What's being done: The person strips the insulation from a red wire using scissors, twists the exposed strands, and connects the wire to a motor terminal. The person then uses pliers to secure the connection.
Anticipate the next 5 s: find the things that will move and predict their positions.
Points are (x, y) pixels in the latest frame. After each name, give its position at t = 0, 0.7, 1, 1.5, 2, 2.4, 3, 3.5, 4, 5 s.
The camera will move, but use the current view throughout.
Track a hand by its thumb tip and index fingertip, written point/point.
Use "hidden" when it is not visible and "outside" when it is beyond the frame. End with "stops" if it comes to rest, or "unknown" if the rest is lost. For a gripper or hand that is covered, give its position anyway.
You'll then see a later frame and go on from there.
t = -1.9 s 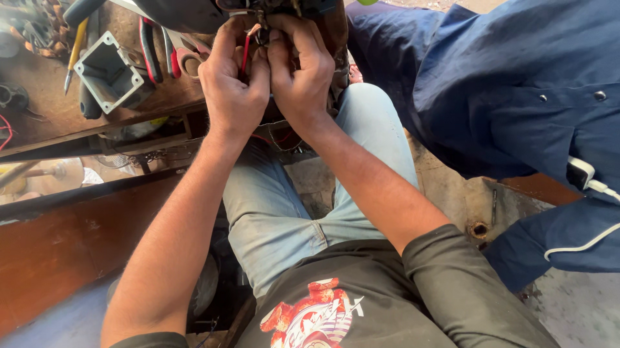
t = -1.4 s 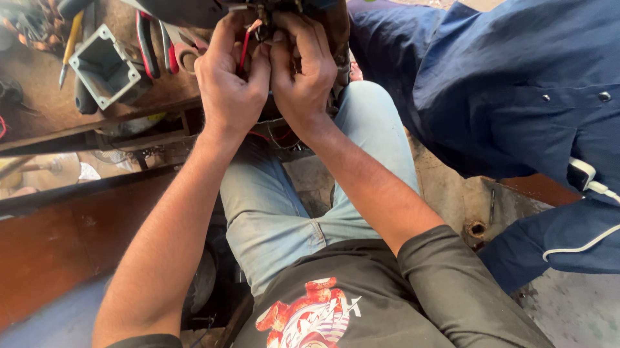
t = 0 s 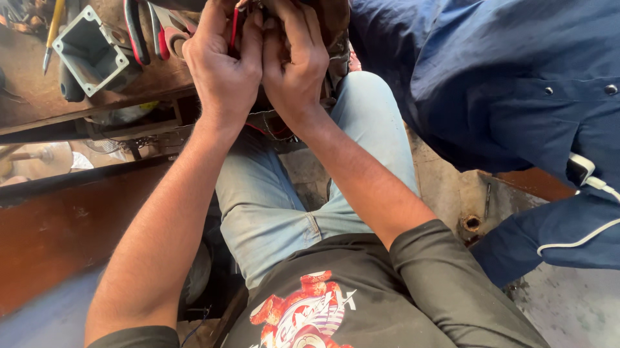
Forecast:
red wire with stripped end: (234, 29) (234, 26) (234, 26) (230, 25) (231, 20) (236, 17) (233, 25) (214, 154) (232, 177) (209, 27)
left hand: (251, 18)/outside (250, 10)/outside (252, 9)/outside (244, 12)/outside (239, 9)/(232, 1) (241, 16)/(236, 9) (242, 17)/(228, 8) (218, 147)/(219, 142) (241, 184)/(236, 174) (224, 15)/(217, 0)
right hand: (276, 25)/outside (272, 26)/outside (274, 27)/outside (267, 12)/outside (264, 7)/(268, 0) (260, 9)/(264, 7) (271, 20)/(271, 10) (257, 132)/(254, 115) (255, 174)/(251, 165) (266, 8)/(264, 2)

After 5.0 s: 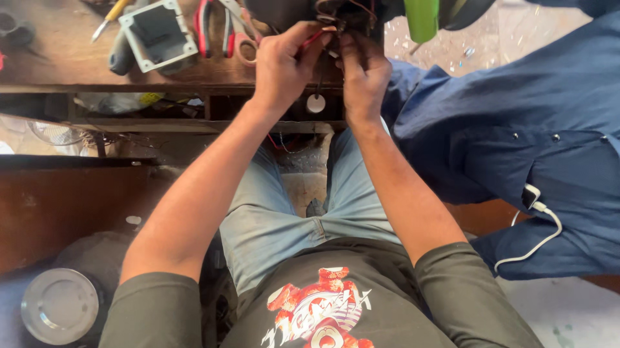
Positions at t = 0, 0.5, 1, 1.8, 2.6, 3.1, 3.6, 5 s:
red wire with stripped end: (310, 41) (312, 40) (312, 50) (311, 42) (314, 39) (312, 43) (311, 44) (298, 159)
left hand: (326, 35)/(325, 24) (327, 34)/(328, 27) (324, 42)/(325, 29) (320, 32)/(321, 37) (319, 31)/(323, 32) (322, 36)/(326, 35) (321, 39)/(323, 43) (300, 165)/(296, 155)
right hand: (347, 39)/(343, 34) (346, 38)/(347, 35) (344, 39)/(341, 41) (340, 44)/(340, 42) (344, 39)/(344, 40) (341, 44)/(336, 49) (350, 43)/(348, 46) (314, 150)/(311, 136)

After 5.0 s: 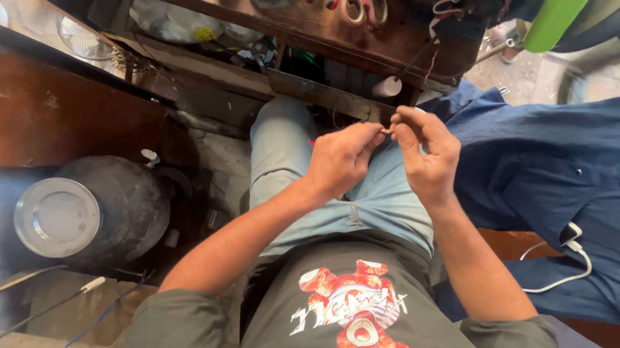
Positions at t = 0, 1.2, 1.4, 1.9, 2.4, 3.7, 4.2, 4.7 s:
red wire with stripped end: (380, 131) (414, 200) (412, 203) (408, 192) (412, 199) (410, 200) (394, 207) (392, 203)
left hand: (382, 138)/(381, 128) (405, 205)/(411, 197) (406, 208)/(414, 198) (399, 200)/(406, 190) (408, 211)/(416, 198) (415, 213)/(415, 193) (395, 179)/(397, 186) (388, 187)/(393, 184)
right hand: (400, 127)/(400, 112) (420, 209)/(432, 190) (421, 206)/(428, 200) (427, 215)/(452, 194) (422, 205)/(438, 197) (419, 208)/(414, 202) (413, 203)/(407, 199) (412, 211)/(403, 208)

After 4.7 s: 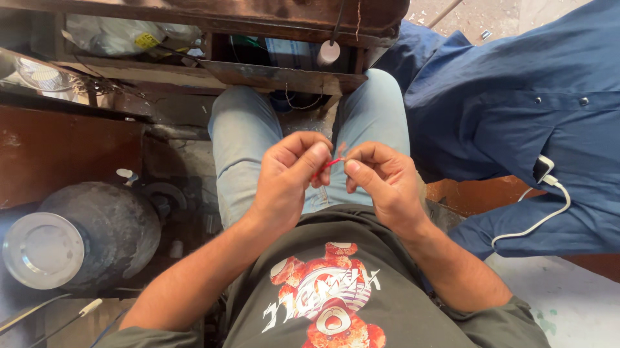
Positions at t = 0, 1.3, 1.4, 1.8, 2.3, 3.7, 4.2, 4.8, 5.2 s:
red wire with stripped end: (331, 163) (330, 165) (331, 167) (334, 166) (332, 171) (330, 183) (331, 186) (331, 186) (338, 161)
left hand: (321, 147)/(328, 143) (326, 161)/(322, 160) (325, 162)/(322, 161) (328, 161)/(324, 161) (328, 165)/(325, 163) (311, 179)/(331, 174) (318, 181)/(332, 177) (317, 182)/(330, 176) (325, 172)/(331, 160)
right hand: (354, 167)/(347, 166) (332, 171)/(334, 169) (332, 180)/(332, 178) (326, 177)/(324, 186) (341, 176)/(344, 172) (344, 192)/(347, 180) (340, 192)/(348, 182) (344, 186)/(342, 203) (348, 161)/(343, 183)

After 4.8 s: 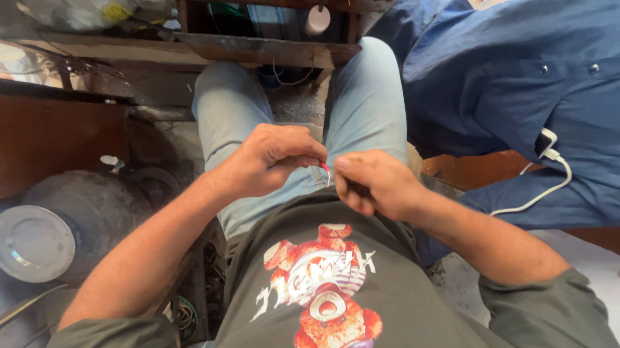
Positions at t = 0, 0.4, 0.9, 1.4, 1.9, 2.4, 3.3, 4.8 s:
red wire with stripped end: (324, 166) (331, 139) (339, 6) outside outside outside outside hidden
left hand: (309, 162)/(323, 156) (317, 152)/(322, 138) (325, 9)/(323, 3) outside outside outside outside outside
right hand: (337, 166)/(336, 183) (341, 139)/(336, 162) outside outside outside outside outside outside

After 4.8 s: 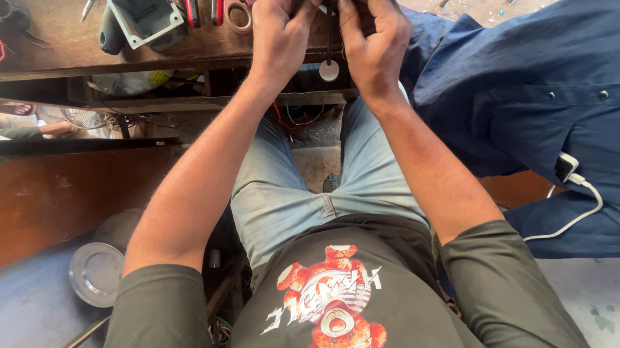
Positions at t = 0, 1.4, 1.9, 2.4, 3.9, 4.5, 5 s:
left hand: outside/(320, 14) outside/(313, 12) outside/(329, 7) outside outside stops

